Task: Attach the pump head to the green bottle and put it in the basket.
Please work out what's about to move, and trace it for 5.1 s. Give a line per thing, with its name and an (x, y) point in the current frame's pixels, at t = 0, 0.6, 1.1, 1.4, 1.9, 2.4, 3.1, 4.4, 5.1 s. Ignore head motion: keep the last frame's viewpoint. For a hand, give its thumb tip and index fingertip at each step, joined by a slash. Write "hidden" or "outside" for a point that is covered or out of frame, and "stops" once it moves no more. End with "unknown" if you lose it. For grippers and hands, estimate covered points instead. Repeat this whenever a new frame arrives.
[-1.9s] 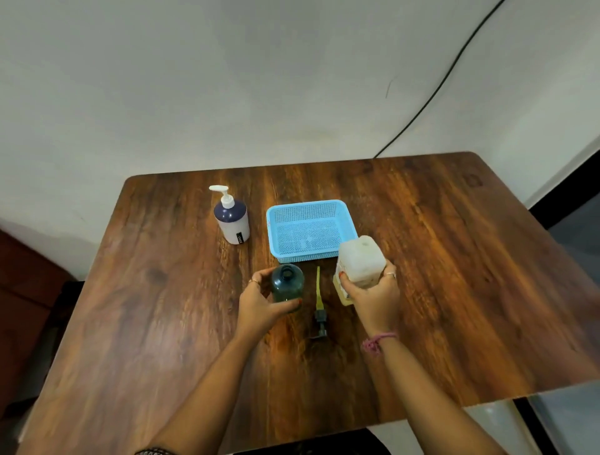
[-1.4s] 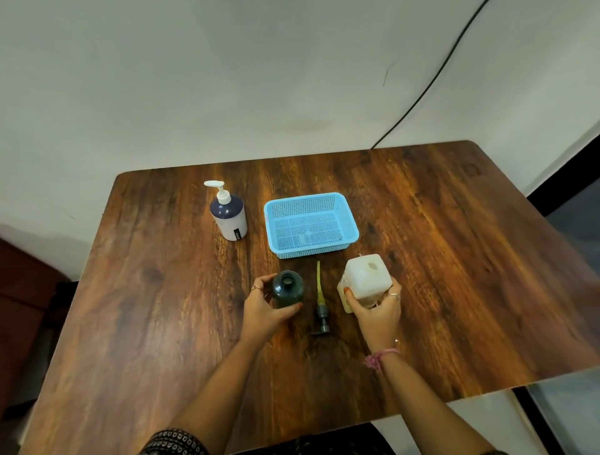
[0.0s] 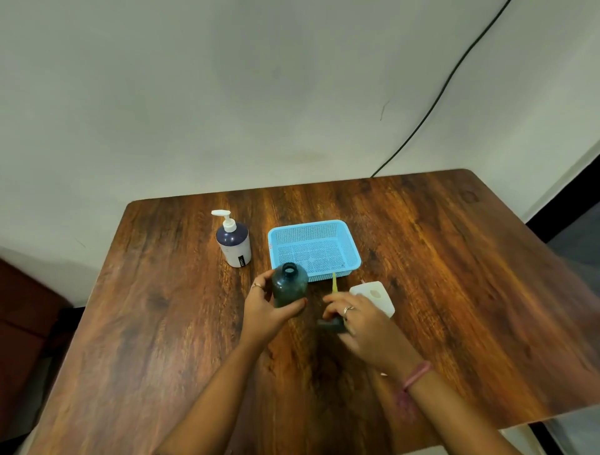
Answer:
green bottle: (290, 285) (347, 162) (391, 92) (415, 80) (427, 67) (425, 77) (423, 78) (417, 78) (403, 85)
dark pump head with yellow tube: (336, 317) outside outside outside outside outside outside outside (417, 13)
left hand: (303, 305)/(281, 275) (367, 174)/(330, 137) (418, 98)/(363, 61) (446, 81)/(386, 45) (461, 63)/(399, 26) (458, 72)/(398, 39) (455, 76)/(395, 45) (451, 73)/(392, 48) (436, 82)/(380, 62)
right hand: (333, 326)/(323, 315) outside outside outside outside outside (443, 2)/outside (420, 12)/(411, 8) (402, 17)/(408, 22)

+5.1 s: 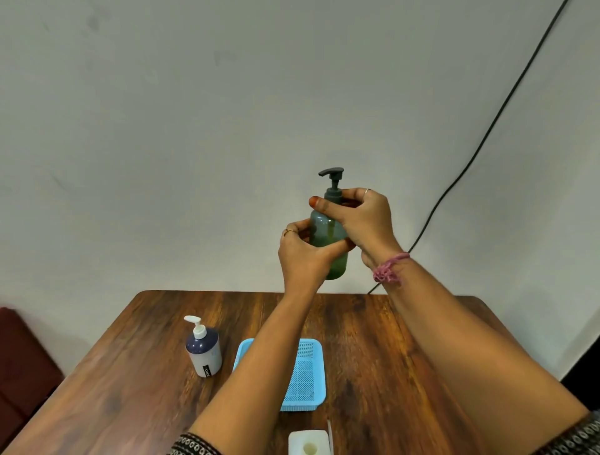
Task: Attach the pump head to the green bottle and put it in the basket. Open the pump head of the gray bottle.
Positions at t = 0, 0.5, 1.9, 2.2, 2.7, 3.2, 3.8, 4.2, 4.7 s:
green bottle: (329, 238) (334, 239) (284, 276) (272, 314) (267, 356) (264, 368) (260, 377) stops
dark pump head with yellow tube: (334, 190) (339, 190) (281, 244) (262, 286) (252, 336) (248, 343) (241, 345) stops
left hand: (353, 240)/(313, 218) (351, 241)/(317, 217) (284, 290)/(272, 258) (269, 326)/(259, 293) (263, 369)/(256, 341) (258, 377)/(252, 348) (198, 378)/(181, 368) (205, 364)/(187, 338) (213, 353)/(199, 330)
right hand: (312, 197)/(329, 195) (325, 203)/(320, 199) (260, 276)/(272, 249) (252, 316)/(266, 289) (253, 364)/(265, 336) (254, 374)/(262, 344) (279, 337)/(275, 324) (264, 312)/(259, 306) (274, 318)/(270, 312)

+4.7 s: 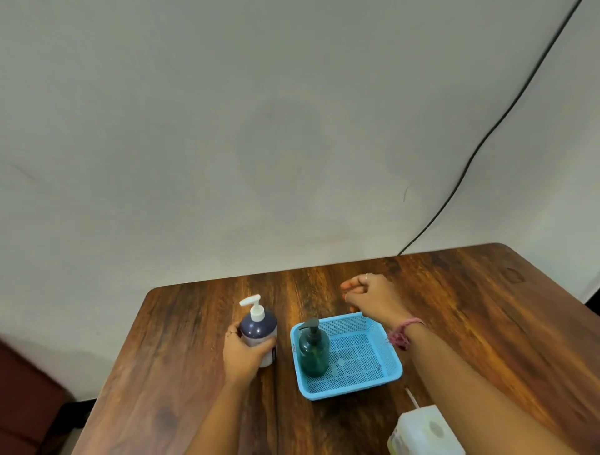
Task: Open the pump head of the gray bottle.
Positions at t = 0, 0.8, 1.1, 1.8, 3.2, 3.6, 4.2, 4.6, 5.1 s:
gray bottle with flower pattern: (260, 339) (379, 223) (406, 208) (425, 188) (427, 191) (430, 180) (450, 192) (450, 204) (433, 217)
white pump head: (257, 311) (378, 168) (400, 146) (417, 119) (421, 122) (426, 108) (448, 120) (445, 137) (440, 161)
left hand: (275, 346)/(249, 323) (397, 218)/(352, 200) (414, 202)/(370, 184) (434, 178)/(387, 165) (441, 184)/(390, 165) (450, 173)/(393, 150) (474, 186)/(406, 157) (470, 204)/(406, 171) (447, 220)/(392, 188)
right hand: (347, 297)/(342, 291) (366, 175)/(369, 178) (395, 153)/(390, 155) (413, 132)/(405, 126) (428, 129)/(424, 99) (442, 115)/(431, 74) (445, 102)/(438, 48) (435, 158)/(413, 106) (450, 178)/(393, 122)

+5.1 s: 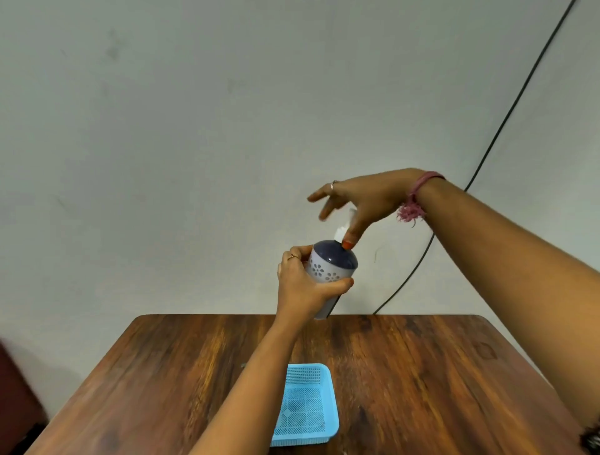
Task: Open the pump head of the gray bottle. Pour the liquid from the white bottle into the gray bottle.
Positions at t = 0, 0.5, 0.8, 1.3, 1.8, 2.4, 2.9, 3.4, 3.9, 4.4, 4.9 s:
white square bottle: outside outside outside outside outside outside outside outside outside outside (351, 410)
gray bottle with flower pattern: (330, 275) (334, 277) (337, 283) (320, 299) (282, 297) (258, 308) (246, 341) (240, 365) (252, 360) (260, 347) (283, 324)
white pump head: (344, 232) (351, 239) (356, 246) (371, 219) (348, 209) (345, 327) outside outside outside stops
left hand: (351, 279)/(314, 248) (355, 284)/(320, 250) (358, 291)/(323, 257) (339, 308)/(307, 273) (301, 309)/(272, 273) (274, 319)/(247, 287) (259, 351)/(236, 317) (254, 380)/(232, 339) (266, 375)/(243, 334) (274, 362)/(249, 320) (298, 335)/(270, 300)
right hand: (341, 245)/(313, 199) (337, 236)/(343, 196) (342, 235)/(351, 204) (369, 234)/(355, 220) (344, 224)/(333, 210) (331, 333)/(338, 318) outside outside outside outside (326, 419)/(366, 395)

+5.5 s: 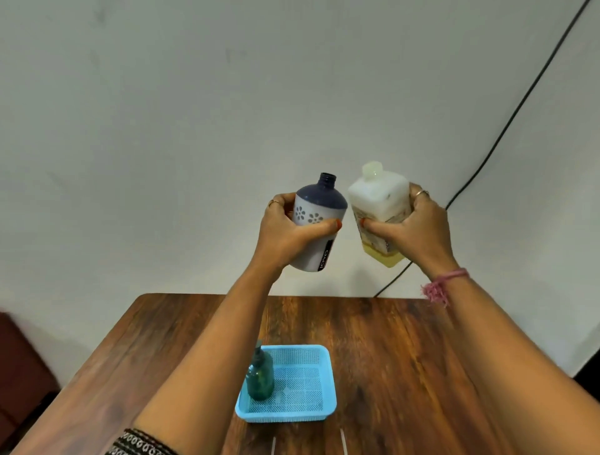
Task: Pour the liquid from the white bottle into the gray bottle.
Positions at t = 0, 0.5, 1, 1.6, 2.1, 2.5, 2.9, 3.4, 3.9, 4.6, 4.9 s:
white square bottle: (381, 214) (392, 160) (401, 144) (406, 139) (405, 136) (409, 133) (413, 132) stops
gray bottle with flower pattern: (317, 225) (332, 196) (339, 197) (342, 202) (339, 202) (342, 202) stops
left hand: (336, 224)/(304, 197) (354, 193)/(316, 166) (363, 194)/(322, 165) (367, 200)/(325, 170) (364, 201)/(321, 170) (367, 202)/(326, 171) stops
right hand: (364, 220)/(394, 186) (374, 179)/(395, 127) (390, 171)/(398, 112) (403, 165)/(402, 100) (403, 164)/(403, 97) (406, 161)/(407, 95) (411, 160)/(410, 95) (414, 159)/(412, 94) (418, 154)/(411, 94) stops

